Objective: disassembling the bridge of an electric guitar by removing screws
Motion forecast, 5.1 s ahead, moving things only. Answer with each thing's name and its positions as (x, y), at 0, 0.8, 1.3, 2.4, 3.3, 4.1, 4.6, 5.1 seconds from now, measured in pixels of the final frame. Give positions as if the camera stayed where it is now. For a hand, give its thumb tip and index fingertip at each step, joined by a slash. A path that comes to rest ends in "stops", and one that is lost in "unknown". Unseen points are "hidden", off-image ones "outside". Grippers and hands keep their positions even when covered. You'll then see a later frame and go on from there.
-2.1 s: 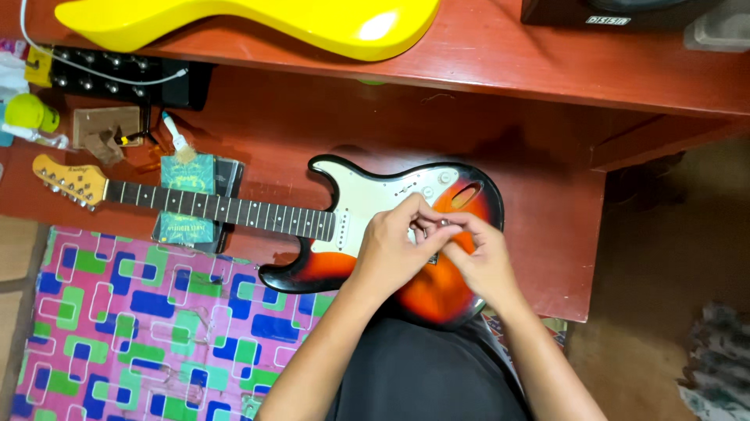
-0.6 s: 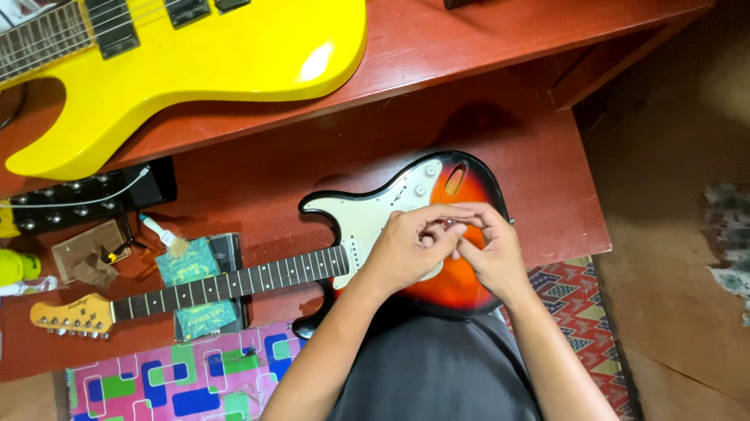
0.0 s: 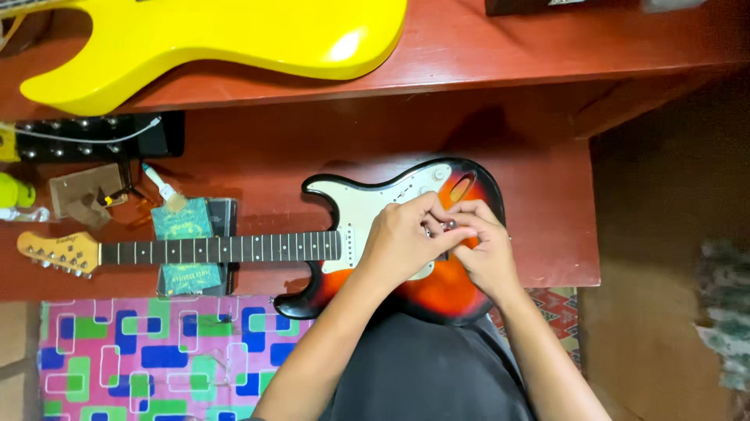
red-handled screwdriver: (448, 226) (460, 220) (468, 217) (465, 211) (363, 269) (48, 343) outside outside
small metal screw: hidden hidden hidden hidden (325, 322) outside hidden hidden
left hand: (460, 231)/(450, 222) (427, 245)/(433, 237) (431, 245)/(431, 239) (434, 244)/(432, 239) (328, 326)/(327, 320) outside outside outside
right hand: (441, 239)/(441, 220) (459, 225)/(455, 202) (477, 214)/(473, 191) (460, 208)/(459, 196) (361, 249)/(356, 252) (41, 329)/(49, 334) outside outside/(2, 277)

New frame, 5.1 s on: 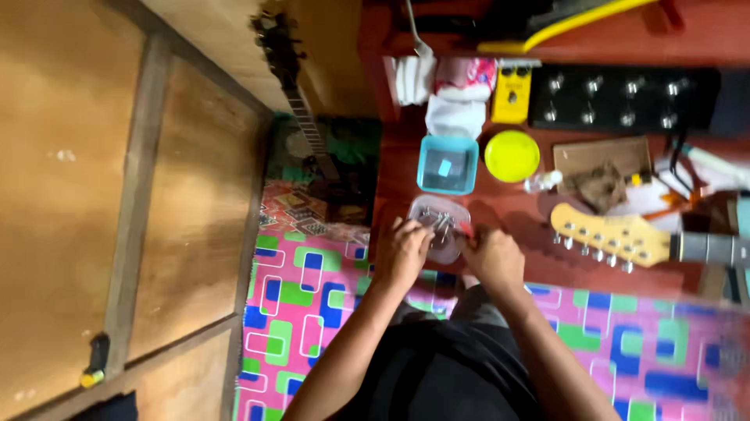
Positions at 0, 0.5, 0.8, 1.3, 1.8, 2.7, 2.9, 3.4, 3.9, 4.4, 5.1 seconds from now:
red-handled screwdriver: (466, 232) (613, 317) outside outside outside outside outside outside outside outside outside
left hand: (432, 236)/(430, 237) (524, 308)/(549, 300) outside outside outside outside outside outside outside outside outside
right hand: (458, 245)/(472, 247) (584, 302)/(571, 317) outside outside outside outside outside outside outside outside outside

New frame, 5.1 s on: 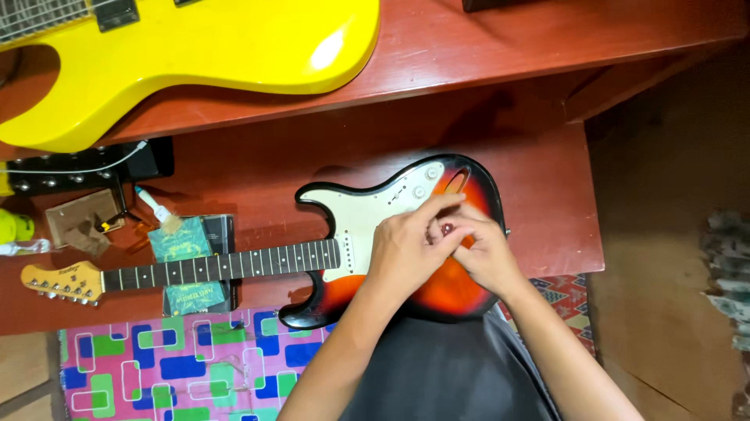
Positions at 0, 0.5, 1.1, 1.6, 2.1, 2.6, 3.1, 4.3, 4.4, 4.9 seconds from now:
red-handled screwdriver: (446, 229) (431, 237) (439, 237) (437, 251) (447, 246) (446, 246) (439, 246) (448, 246) (446, 249) (444, 241)
left hand: (458, 232)/(456, 204) (449, 238)/(454, 210) (452, 244)/(449, 232) (449, 251)/(439, 244) (465, 260)/(444, 249) (458, 261)/(461, 245) (447, 257)/(455, 249) (454, 259)/(459, 247) (458, 257)/(448, 249) (457, 248)/(444, 239)
right hand: (436, 243)/(434, 234) (437, 241)/(435, 234) (441, 248)/(435, 233) (443, 256)/(431, 224) (447, 256)/(442, 238) (451, 255)/(455, 218) (444, 257)/(443, 218) (450, 248)/(451, 234) (441, 253)/(444, 231) (445, 249)/(442, 236)

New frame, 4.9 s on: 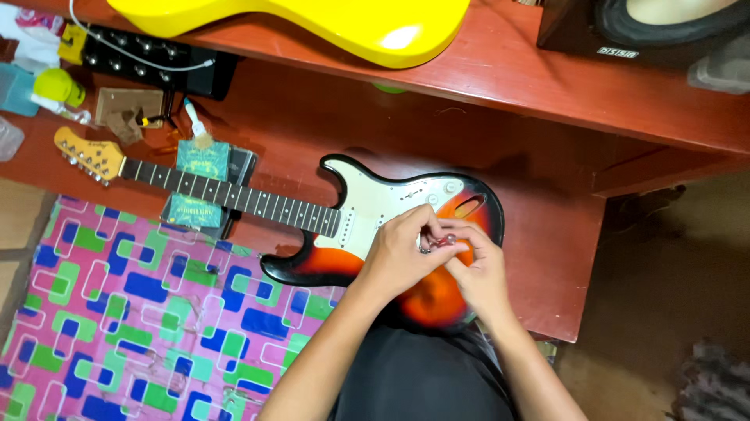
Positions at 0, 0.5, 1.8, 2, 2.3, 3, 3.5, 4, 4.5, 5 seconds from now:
red-handled screwdriver: (443, 241) (438, 237) (463, 243) (463, 239) (461, 247) (463, 257) (463, 318) (261, 296) (119, 253) (168, 103)
chrome guitar bridge: (425, 243) (425, 243) (425, 243) (425, 243) (425, 243) (425, 243) (446, 260) (232, 285) (74, 246) (154, 109)
left hand: (453, 248)/(445, 235) (450, 243)/(437, 232) (424, 250)/(433, 246) (427, 251)/(431, 247) (427, 250)/(430, 249) (414, 243)/(418, 242) (426, 267)/(434, 255) (209, 281)/(213, 277) (59, 240)/(57, 240) (166, 134)/(165, 126)
right hand: (440, 251)/(442, 238) (441, 250)/(439, 234) (452, 242)/(464, 228) (461, 242)/(475, 226) (454, 242)/(468, 236) (453, 241)/(453, 237) (441, 261)/(449, 244) (238, 284)/(260, 289) (96, 260)/(109, 243) (153, 103)/(160, 93)

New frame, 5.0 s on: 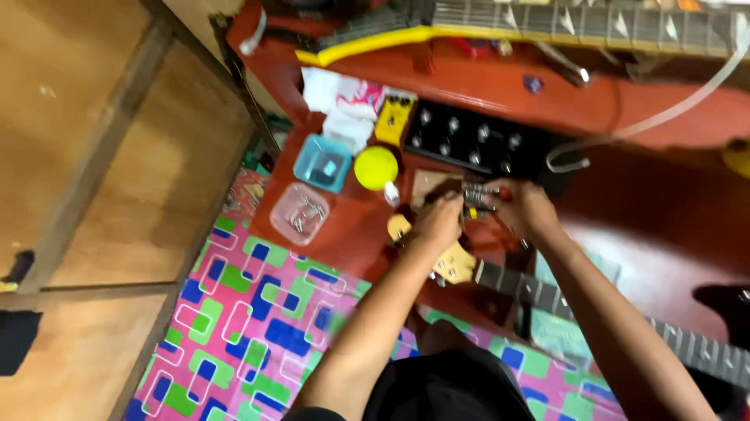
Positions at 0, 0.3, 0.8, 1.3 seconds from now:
red-handled screwdriver: (502, 193) (489, 193) (517, 204) (550, 218)
left hand: (454, 215)/(456, 207) (451, 223)/(451, 223) stops
right hand: (486, 193)/(486, 180) (474, 198)/(477, 189) (481, 207)/(491, 197) (485, 219)/(503, 232)

